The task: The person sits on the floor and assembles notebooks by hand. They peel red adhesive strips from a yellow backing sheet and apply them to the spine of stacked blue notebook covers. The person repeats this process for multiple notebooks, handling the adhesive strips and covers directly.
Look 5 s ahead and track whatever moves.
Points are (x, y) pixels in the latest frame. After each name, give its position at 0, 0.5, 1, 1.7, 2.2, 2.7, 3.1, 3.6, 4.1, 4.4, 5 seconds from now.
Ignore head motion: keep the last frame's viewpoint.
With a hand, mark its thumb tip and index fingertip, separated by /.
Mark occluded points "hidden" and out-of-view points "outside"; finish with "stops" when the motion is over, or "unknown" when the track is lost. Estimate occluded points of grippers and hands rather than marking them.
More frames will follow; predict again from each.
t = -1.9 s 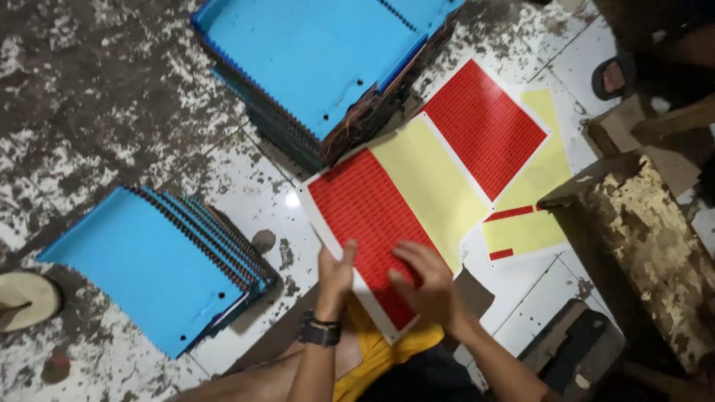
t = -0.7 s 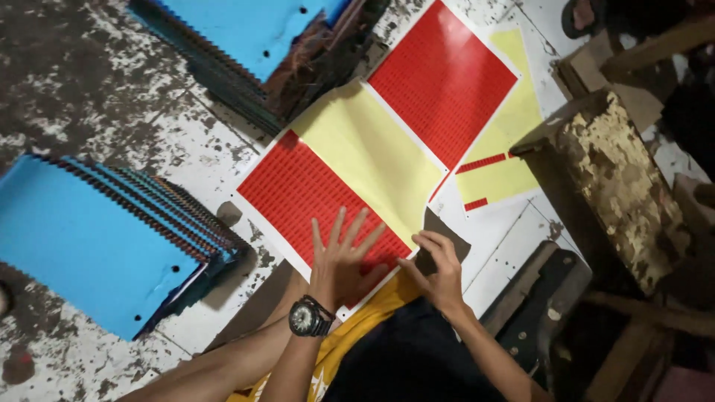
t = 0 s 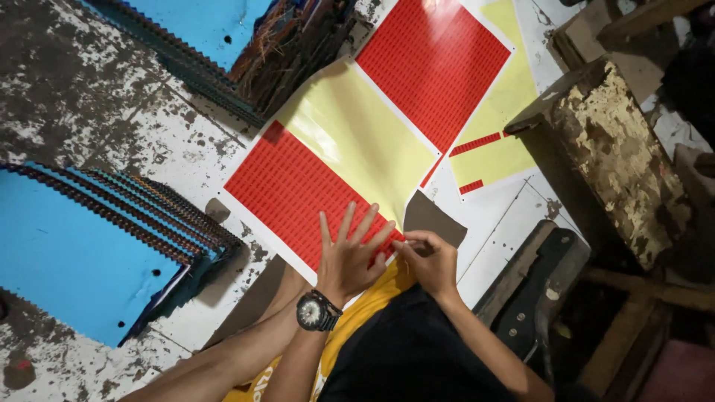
half-red, half-yellow sticker sheet: (331, 184) (335, 186) (340, 184) (342, 183) (341, 183) (342, 183) (354, 196) (365, 198) (376, 241) (374, 232) (375, 226)
left hand: (379, 254)/(394, 221) (393, 242)/(377, 242) (396, 243)/(381, 242) (376, 237)/(372, 209) (391, 251)/(393, 219) (373, 254)/(389, 221) (388, 262)/(401, 240) (323, 231)/(305, 217) (335, 251)/(327, 252) (326, 269)/(333, 267) (391, 233)/(376, 201)
right hand: (392, 246)/(403, 233) (393, 252)/(404, 241) (398, 252)/(406, 241) (402, 244)/(413, 232) (397, 256)/(406, 237) (390, 259)/(401, 241) (381, 195)/(379, 179) (353, 169)/(363, 148) (329, 131)/(338, 125) (340, 157)/(355, 145) (336, 161)/(346, 146)

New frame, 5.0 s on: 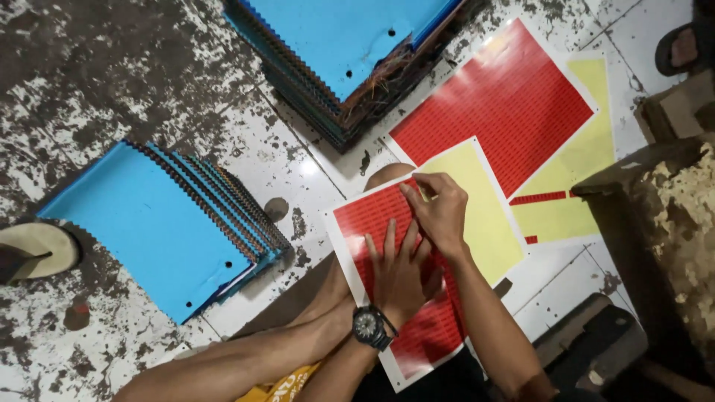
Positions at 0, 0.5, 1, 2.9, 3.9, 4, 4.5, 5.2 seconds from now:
half-red, half-yellow sticker sheet: (425, 259) (426, 263) (426, 261) (653, 107) hidden hidden hidden hidden
yellow backing sheet with narrow red sticker band: hidden hidden hidden hidden (390, 217) (379, 223) (367, 220) (365, 222)
small red sticker: hidden hidden hidden hidden hidden hidden (447, 273) (423, 262)
left hand: (438, 269)/(430, 235) (421, 235)/(412, 222) (399, 223)/(399, 223) (362, 275)/(362, 268) (373, 249)/(378, 244) (430, 268)/(429, 261) (423, 269)/(421, 264) (422, 268)/(425, 262)
right hand: (401, 188)/(413, 176) (422, 185)/(429, 183) (420, 192)/(426, 181) outside (467, 263)/(475, 258) (456, 260)/(467, 251) (441, 285)/(449, 272) (440, 275)/(448, 274)

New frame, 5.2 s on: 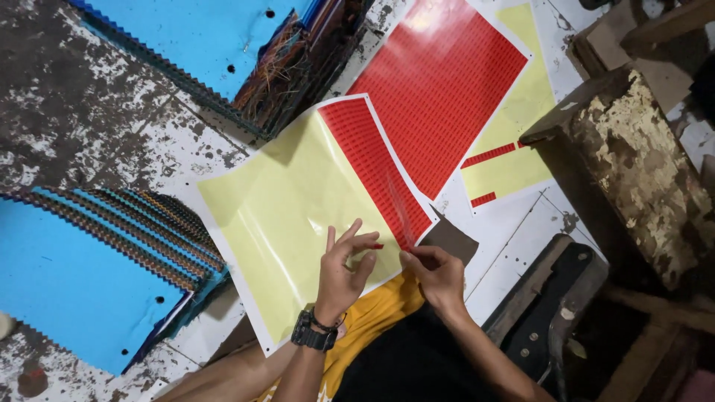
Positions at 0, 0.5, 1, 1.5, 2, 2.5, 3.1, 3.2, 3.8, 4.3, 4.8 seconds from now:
small red sticker: hidden hidden (407, 250) (400, 259) hidden hidden (377, 236) (379, 235) (390, 232) (394, 224) (381, 232)
small red sticker: (377, 246) (376, 241) (375, 237) (383, 239) (380, 222) (379, 222) (379, 217) (379, 217) (377, 213) (378, 214) (345, 207)
small red sticker: hidden hidden hidden hidden hidden hidden hidden (406, 243) (403, 246) (379, 232) (351, 215)
left hand: (377, 252)/(379, 245) (379, 261)/(376, 230) (381, 257)/(376, 238) (402, 262)/(380, 235) (388, 256)/(379, 222) (398, 255)/(378, 221) (387, 243)/(375, 219) (390, 245)/(385, 221) (399, 251)/(374, 219) (388, 244)/(392, 222) (382, 247)/(351, 215)
right hand: (401, 253)/(409, 249) (397, 256)/(409, 245) (404, 256)/(410, 251) (401, 269)/(403, 254) (400, 250)/(410, 242) (410, 250)/(416, 245) (403, 248)/(413, 239) (401, 247)/(410, 240) (403, 248)/(403, 247) (400, 243)/(406, 239) (400, 254)/(402, 250)

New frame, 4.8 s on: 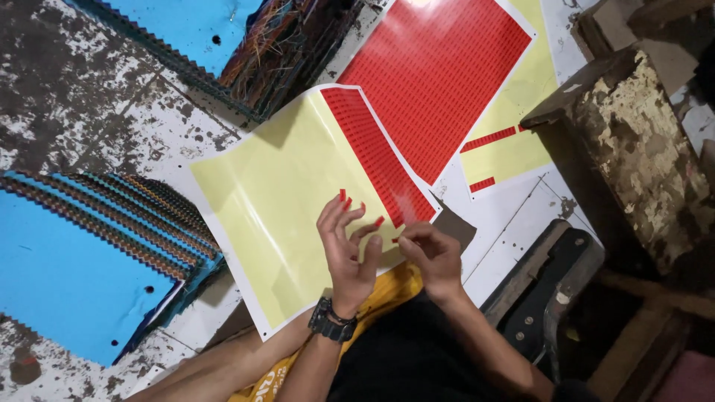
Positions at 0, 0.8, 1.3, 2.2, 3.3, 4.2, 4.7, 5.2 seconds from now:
small red sticker: hidden (400, 219) (397, 236) (210, 258) outside outside outside outside
small red sticker: (379, 221) hidden hidden (105, 375) hidden hidden outside outside
small red sticker: (342, 195) (353, 189) (299, 214) (32, 340) outside outside outside outside
small red sticker: (347, 203) (334, 198) hidden hidden hidden hidden outside hidden
small red sticker: (395, 240) hidden hidden hidden (11, 381) hidden hidden hidden
left hand: (379, 236)/(348, 203) (378, 226)/(370, 196) (366, 222)/(349, 200) outside/(120, 356) outside outside outside outside
right hand: (397, 242)/(400, 239) (395, 226)/(405, 218) (394, 238)/(399, 236) (208, 253)/(210, 247) outside outside outside outside

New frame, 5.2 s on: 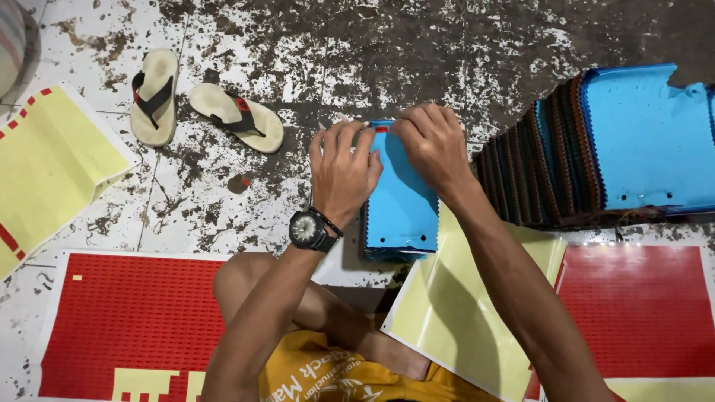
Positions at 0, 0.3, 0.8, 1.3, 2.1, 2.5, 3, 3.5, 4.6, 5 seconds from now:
small red sticker: (362, 120) (363, 124) (372, 134) (386, 132) (383, 128) (385, 127) hidden hidden hidden hidden
small red sticker: (350, 127) (357, 136) (370, 151) hidden hidden hidden hidden (376, 147) (382, 127) (382, 125)
left hand: (372, 150)/(370, 130) (361, 139)/(357, 120) (358, 129)/(359, 112) (371, 142)/(372, 132) (371, 149)/(379, 136) (369, 152)/(379, 131) (355, 133)/(360, 115) (356, 123)/(363, 106) (373, 149)/(381, 133) (372, 149)/(381, 129)
right hand: (392, 124)/(398, 127) (396, 125)/(399, 127) (391, 145)/(387, 136) (392, 137)/(386, 133) (390, 132)/(387, 129) (398, 132)/(399, 118) (400, 134)/(408, 144) (387, 151)/(381, 146) (394, 133)/(392, 128) (403, 127)/(403, 116)

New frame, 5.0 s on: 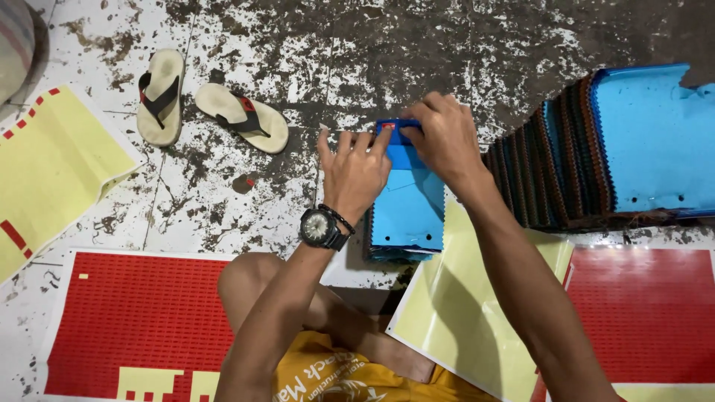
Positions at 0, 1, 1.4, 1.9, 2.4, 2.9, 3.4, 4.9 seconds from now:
small red sticker: (324, 127) (362, 141) (379, 147) (378, 139) (385, 128) (385, 125) (388, 124) hidden
small red sticker: hidden (354, 163) (366, 162) (356, 169) hidden hidden hidden (388, 128)
left hand: (377, 150)/(387, 130) (370, 114)/(368, 98) (386, 110)/(387, 93) (365, 112)/(370, 98) (379, 146)/(381, 141) (380, 147)/(385, 130) (378, 143)/(381, 127) (381, 140)/(379, 137)
right hand: (409, 128)/(409, 117) (396, 163)/(391, 155) (389, 149)/(379, 139) (390, 142)/(388, 140) (395, 130)/(392, 128) (397, 132)/(398, 128) (406, 120)/(414, 123) (399, 130)/(392, 128)

